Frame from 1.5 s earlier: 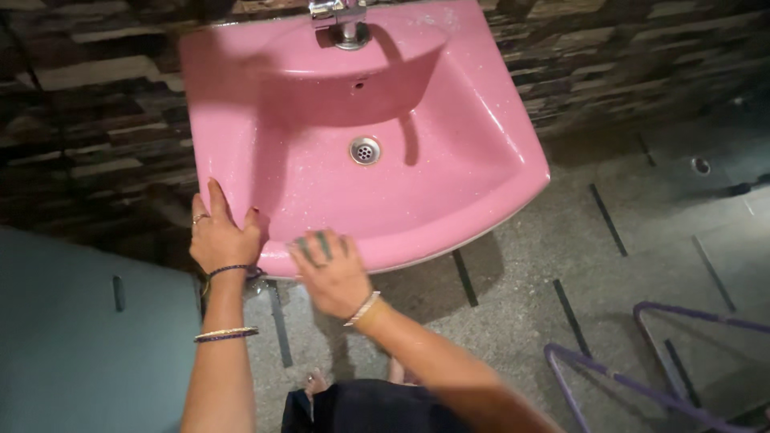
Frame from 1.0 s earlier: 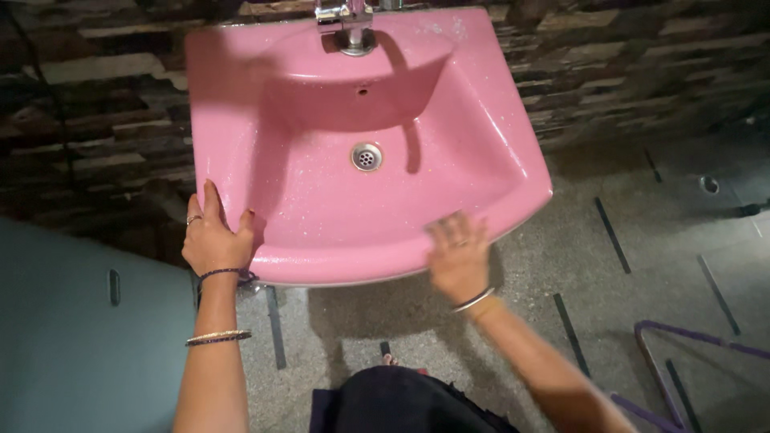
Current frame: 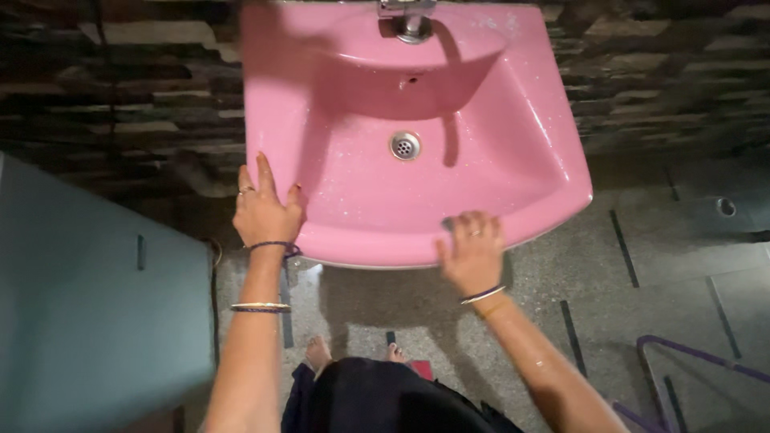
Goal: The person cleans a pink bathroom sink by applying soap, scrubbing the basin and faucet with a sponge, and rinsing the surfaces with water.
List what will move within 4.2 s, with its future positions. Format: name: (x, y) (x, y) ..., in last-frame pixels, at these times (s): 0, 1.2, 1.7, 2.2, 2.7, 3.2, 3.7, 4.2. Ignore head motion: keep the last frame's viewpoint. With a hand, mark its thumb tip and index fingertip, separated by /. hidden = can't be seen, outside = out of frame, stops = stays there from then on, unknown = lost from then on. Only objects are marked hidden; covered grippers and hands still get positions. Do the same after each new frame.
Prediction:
green scouring pad: (458, 227) (317, 223) (500, 213) (334, 223) (493, 229) (331, 245) (237, 117) (234, 210)
left hand: (296, 189)/(258, 151) (281, 184)/(256, 152) (286, 186)/(259, 153) (288, 184)/(260, 154) (291, 189)/(245, 160) (245, 187)/(257, 182) (202, 212)/(262, 197) (207, 223)/(244, 190)
right hand: (437, 239)/(451, 217) (301, 241)/(304, 213) (491, 219)/(488, 207) (310, 251)/(314, 217) (491, 252)/(477, 235) (351, 281)/(312, 254) (230, 159)/(221, 121) (233, 245)/(232, 234)

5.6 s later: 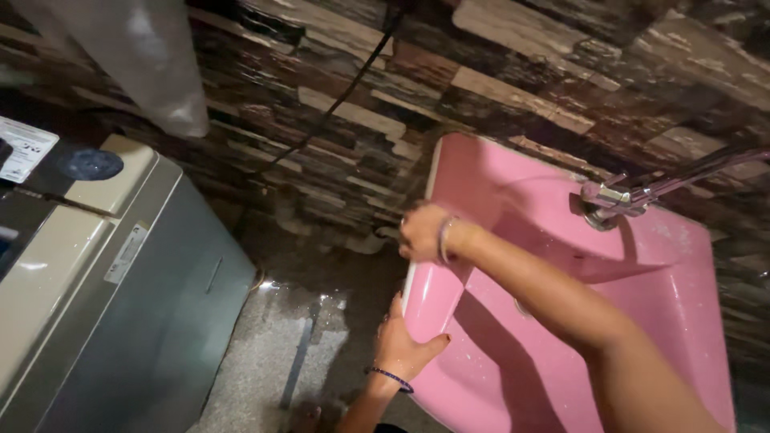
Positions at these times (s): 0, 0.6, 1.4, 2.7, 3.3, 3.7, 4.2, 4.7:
green scouring pad: hidden (453, 189) (469, 163) (485, 163) (555, 206) hidden hidden hidden
left hand: (445, 340)/(397, 293) (443, 337)/(415, 293) (447, 336)/(423, 299) (482, 292)/(459, 232) (481, 288)/(459, 229) stops
right hand: (399, 247)/(404, 241) (441, 222)/(439, 184) (453, 169)/(485, 152) (467, 185)/(462, 160) (524, 222)/(561, 200) (525, 188)/(548, 168) (535, 178)/(555, 160) (543, 230)/(576, 207)

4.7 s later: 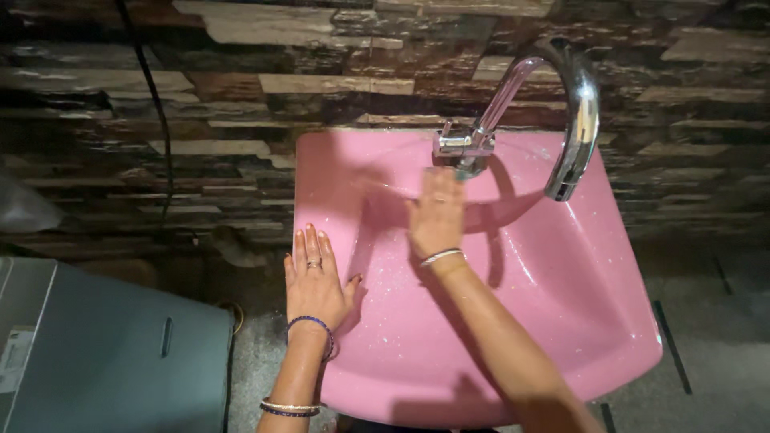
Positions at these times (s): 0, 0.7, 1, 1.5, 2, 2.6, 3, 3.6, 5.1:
green scouring pad: hidden (501, 191) (398, 177) (456, 196) (414, 166) (383, 165) (330, 192) (358, 152) (321, 190)
right hand: (408, 201)/(427, 170) (465, 205)/(480, 174) (376, 213)/(386, 184) (466, 216)/(456, 177) (403, 185)/(416, 157) (388, 184)/(379, 157) (328, 225)/(318, 199) (347, 169)/(346, 143) (329, 219)/(310, 191)

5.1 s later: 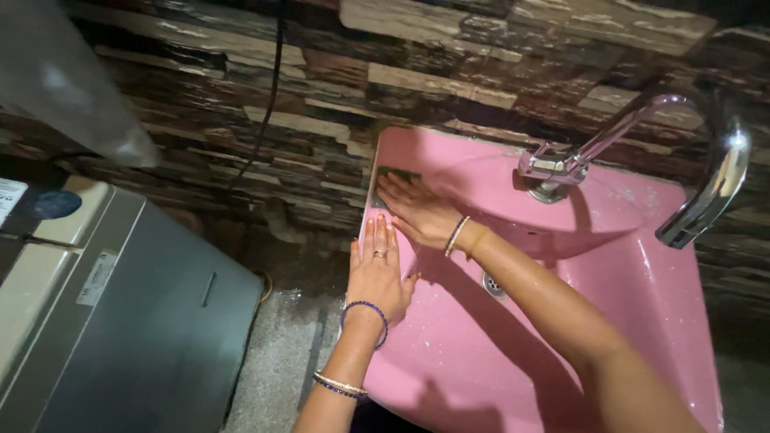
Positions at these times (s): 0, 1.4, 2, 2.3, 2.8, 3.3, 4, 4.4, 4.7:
green scouring pad: (396, 183) (400, 191) (398, 196) (375, 264) (379, 292) (381, 296) (398, 240) (392, 274) (413, 238)
left hand: (415, 278)/(385, 224) (414, 278)/(384, 226) (411, 322)/(366, 265) (391, 325)/(342, 279) stops
right hand: (397, 213)/(384, 181) (408, 215)/(403, 184) (401, 227)/(388, 201) (384, 290)/(365, 265) (391, 325)/(369, 295) (396, 323)/(371, 291) (405, 266)/(387, 241) (407, 308)/(390, 281) (417, 270)/(410, 240)

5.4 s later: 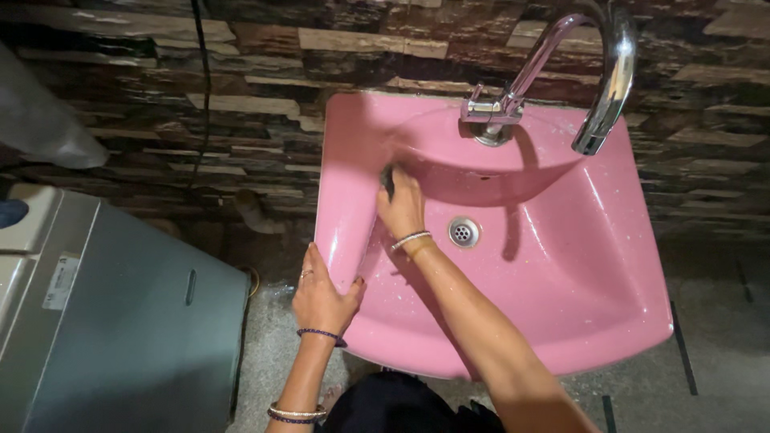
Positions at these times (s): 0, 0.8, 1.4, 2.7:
green scouring pad: (390, 178) (396, 175) (384, 162) (358, 223)
right hand: (383, 190)/(390, 168) (397, 172)/(395, 165) (387, 170)/(390, 161) (366, 256)/(350, 241)

